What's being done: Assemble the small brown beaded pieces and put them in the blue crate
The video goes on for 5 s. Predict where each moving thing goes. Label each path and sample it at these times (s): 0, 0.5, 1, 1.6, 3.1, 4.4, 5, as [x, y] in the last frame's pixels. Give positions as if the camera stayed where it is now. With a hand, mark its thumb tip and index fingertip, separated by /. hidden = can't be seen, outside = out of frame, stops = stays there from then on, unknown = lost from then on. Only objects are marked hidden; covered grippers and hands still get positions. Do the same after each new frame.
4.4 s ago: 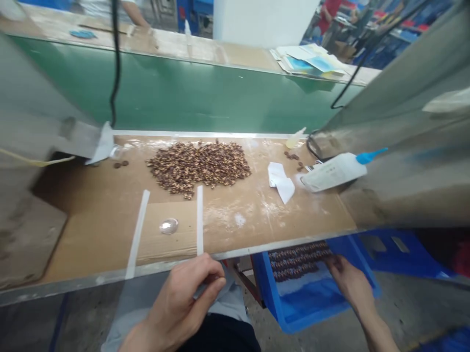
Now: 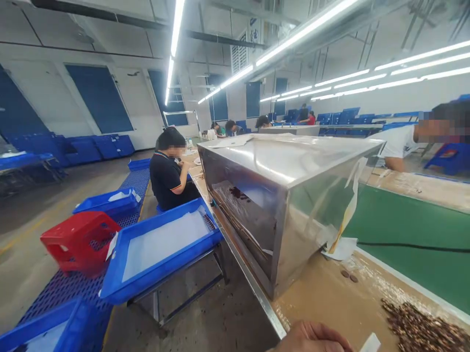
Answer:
small round brown cap: hidden hidden outside [357, 347] [356, 350] stops
left hand: outside [178, 223]/[195, 211] [343, 340]/[347, 339] [356, 346]/[353, 338] [355, 346]/[356, 341] [357, 347]/[358, 343] [358, 350]/[358, 344]

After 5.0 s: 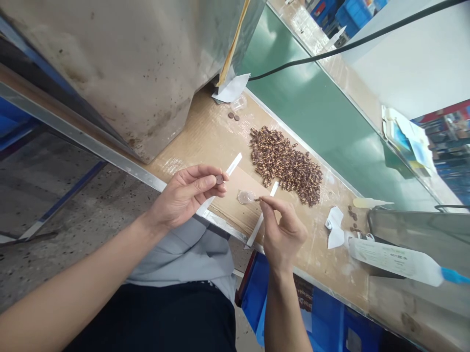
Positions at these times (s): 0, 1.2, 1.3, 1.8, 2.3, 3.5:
small round brown cap: [220, 179] [248, 214] [247, 214] [248, 213] [250, 216] [295, 210]
small brown beaded piece: [258, 199] [259, 215] [258, 215] [256, 215] [257, 217] [301, 211]
left hand: [219, 179]/[221, 173] [251, 210]/[246, 214] [252, 210]/[246, 214] [252, 209]/[246, 214] [255, 211]/[248, 213] [221, 198]/[223, 204]
right hand: [265, 202]/[262, 200] [266, 213]/[267, 210] [266, 212]/[266, 210] [262, 213]/[265, 212] [260, 218]/[264, 216] [305, 218]/[302, 215]

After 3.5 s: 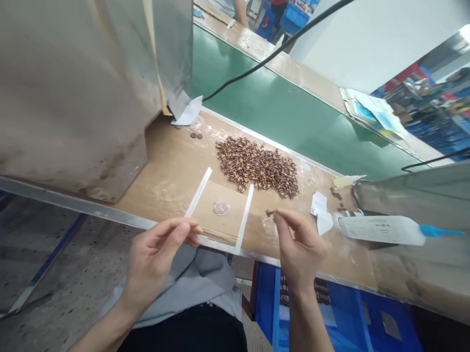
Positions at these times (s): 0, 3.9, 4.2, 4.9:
small round brown cap: [268, 212] [308, 197] stops
small brown beaded piece: [272, 212] [312, 196] stops
right hand: [278, 217]/[275, 215] [266, 209]/[256, 206] [271, 211]/[260, 216] [242, 224]/[244, 219]

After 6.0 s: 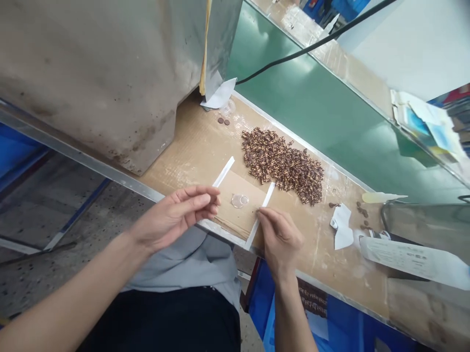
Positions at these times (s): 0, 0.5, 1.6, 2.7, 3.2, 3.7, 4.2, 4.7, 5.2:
small round brown cap: [214, 198] [204, 187] [201, 189] [203, 189] [204, 189] [205, 189] [203, 190] [205, 191] [221, 214]
small brown beaded piece: [256, 210] [248, 204] [242, 200] [243, 200] [247, 203] [244, 207] [249, 206] [250, 207] [258, 212]
left hand: [214, 198]/[217, 193] [204, 185]/[209, 182] [201, 188]/[208, 184] [202, 188]/[209, 185] [203, 188]/[209, 185] [204, 187]/[210, 185] [204, 188]/[210, 186] [205, 190]/[211, 186] [221, 211]/[225, 211]
right hand: [265, 213]/[260, 211] [255, 205]/[252, 202] [249, 200]/[246, 199] [250, 201]/[250, 199] [253, 205]/[252, 204] [250, 207]/[248, 206] [256, 207]/[255, 206] [256, 208]/[255, 207] [266, 215]/[265, 213]

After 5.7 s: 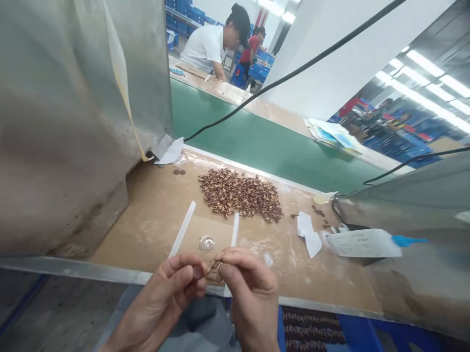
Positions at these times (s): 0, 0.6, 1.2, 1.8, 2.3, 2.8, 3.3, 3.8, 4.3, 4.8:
small round brown cap: [198, 272] [199, 272] [200, 274] [203, 274] [205, 275] [206, 274] [207, 279] [209, 285] [209, 288] [211, 301]
small brown beaded piece: [216, 266] [213, 268] [209, 271] [209, 272] [212, 274] [211, 273] [215, 276] [216, 281] [218, 286] [219, 300]
left hand: [198, 268]/[200, 264] [195, 269]/[198, 271] [200, 272]/[200, 272] [202, 272]/[201, 270] [205, 272]/[203, 270] [207, 272]/[201, 269] [198, 285]/[201, 307] [204, 291]/[204, 321] [201, 297]/[210, 310] [200, 310]/[208, 328]
right hand: [226, 263]/[225, 264] [221, 264]/[220, 262] [216, 265]/[215, 267] [218, 267]/[215, 271] [220, 273]/[217, 276] [219, 278]/[215, 278] [221, 271]/[220, 275] [222, 279]/[220, 283] [222, 286]/[224, 289] [230, 298]/[228, 306]

